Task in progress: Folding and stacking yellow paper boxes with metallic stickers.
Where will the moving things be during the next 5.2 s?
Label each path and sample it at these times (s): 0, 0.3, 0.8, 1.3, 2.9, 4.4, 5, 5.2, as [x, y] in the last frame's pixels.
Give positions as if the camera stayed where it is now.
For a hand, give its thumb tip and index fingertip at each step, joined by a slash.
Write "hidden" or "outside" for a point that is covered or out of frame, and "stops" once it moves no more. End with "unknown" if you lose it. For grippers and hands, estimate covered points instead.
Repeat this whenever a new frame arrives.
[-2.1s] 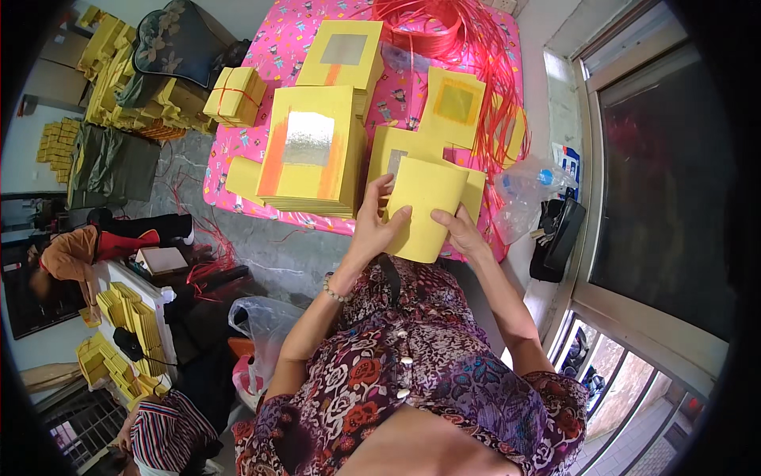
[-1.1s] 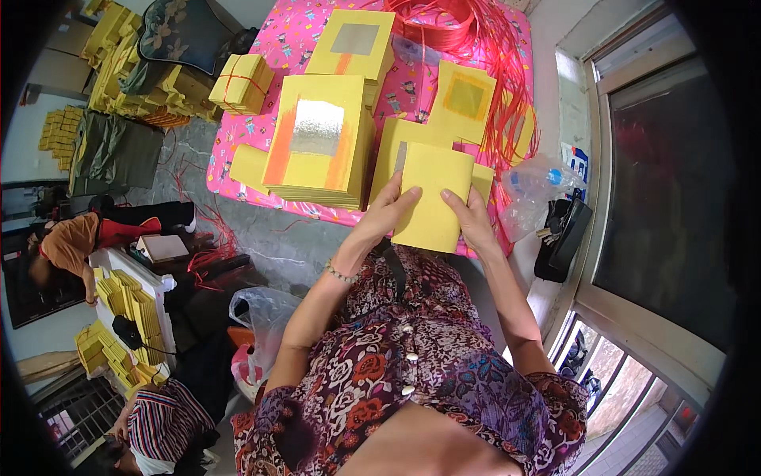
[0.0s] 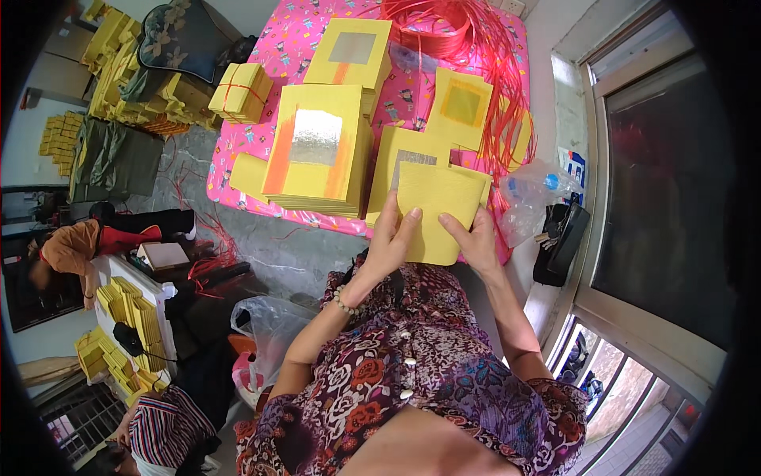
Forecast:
sheaf of yellow foil-patched paper: [438, 213] [434, 212] [432, 215] [424, 218] [412, 193] [441, 214] [469, 200] [466, 201]
left hand: [418, 210]/[414, 184] [414, 204]/[409, 181] [412, 206]/[413, 189] [407, 205]/[412, 191] [390, 189]/[390, 173] [419, 212]/[421, 201] [406, 218]/[407, 207] [407, 221]/[409, 211]
right hand: [442, 218]/[444, 194] [453, 203]/[443, 198] [463, 189]/[453, 196] [447, 210]/[438, 214] [434, 234]/[428, 233] [451, 221]/[459, 204] [480, 199]/[484, 194] [475, 198]/[482, 195]

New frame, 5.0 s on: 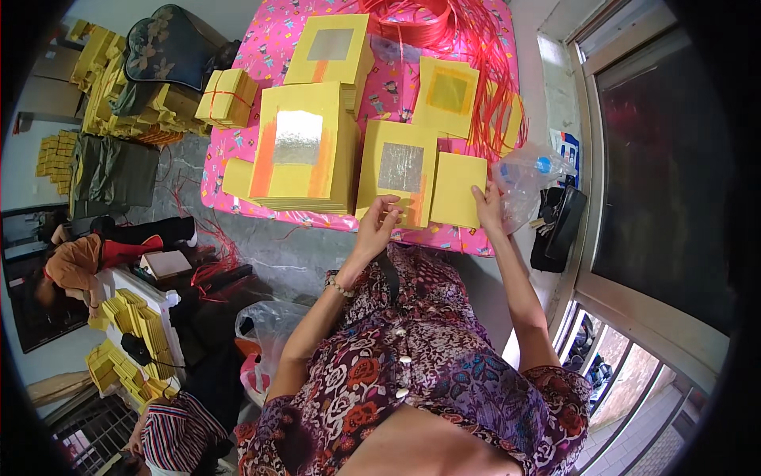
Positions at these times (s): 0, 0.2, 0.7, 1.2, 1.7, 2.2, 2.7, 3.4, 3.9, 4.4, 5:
sheaf of yellow foil-patched paper: [400, 170] [400, 170] [400, 170] [400, 170] [400, 170] [398, 171] [399, 171] [399, 171] [398, 165] [415, 190] [418, 196]
left hand: [396, 212]/[396, 200] [398, 214]/[398, 204] [401, 218]/[402, 207] [401, 219]/[402, 208] [391, 215]/[391, 206] [385, 222]/[390, 205] [392, 223]/[388, 211] [392, 221]/[387, 211] [385, 208]/[393, 195] [403, 202]/[411, 187] [406, 201]/[401, 175]
right hand: [473, 187]/[477, 182] [469, 186]/[475, 183] [467, 187]/[477, 184] [464, 189]/[477, 186] [467, 191]/[484, 187] [426, 223]/[432, 203] [423, 222]/[428, 217] [422, 218]/[427, 217] [422, 207]/[428, 196] [441, 199]/[431, 164] [429, 199]/[424, 180]

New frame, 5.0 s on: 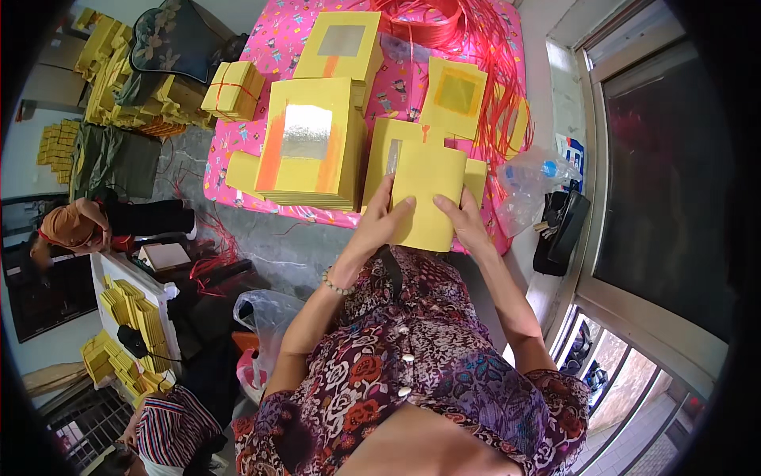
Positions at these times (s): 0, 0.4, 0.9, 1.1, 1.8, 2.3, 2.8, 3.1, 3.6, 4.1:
left hand: [414, 199]/[410, 174] [411, 195]/[413, 171] [414, 196]/[412, 177] [414, 198]/[411, 177] [411, 198]/[407, 177] [399, 195]/[399, 179] [406, 195]/[408, 178] [408, 190]/[414, 179] [405, 190]/[410, 176] [399, 186]/[399, 172]
right hand: [437, 199]/[432, 179] [436, 196]/[434, 176] [431, 203]/[439, 172] [434, 207]/[444, 173] [443, 197]/[441, 178] [471, 176]/[460, 180] [445, 192]/[438, 187] [440, 194]/[434, 197] [435, 217]/[430, 222] [433, 224]/[428, 222]

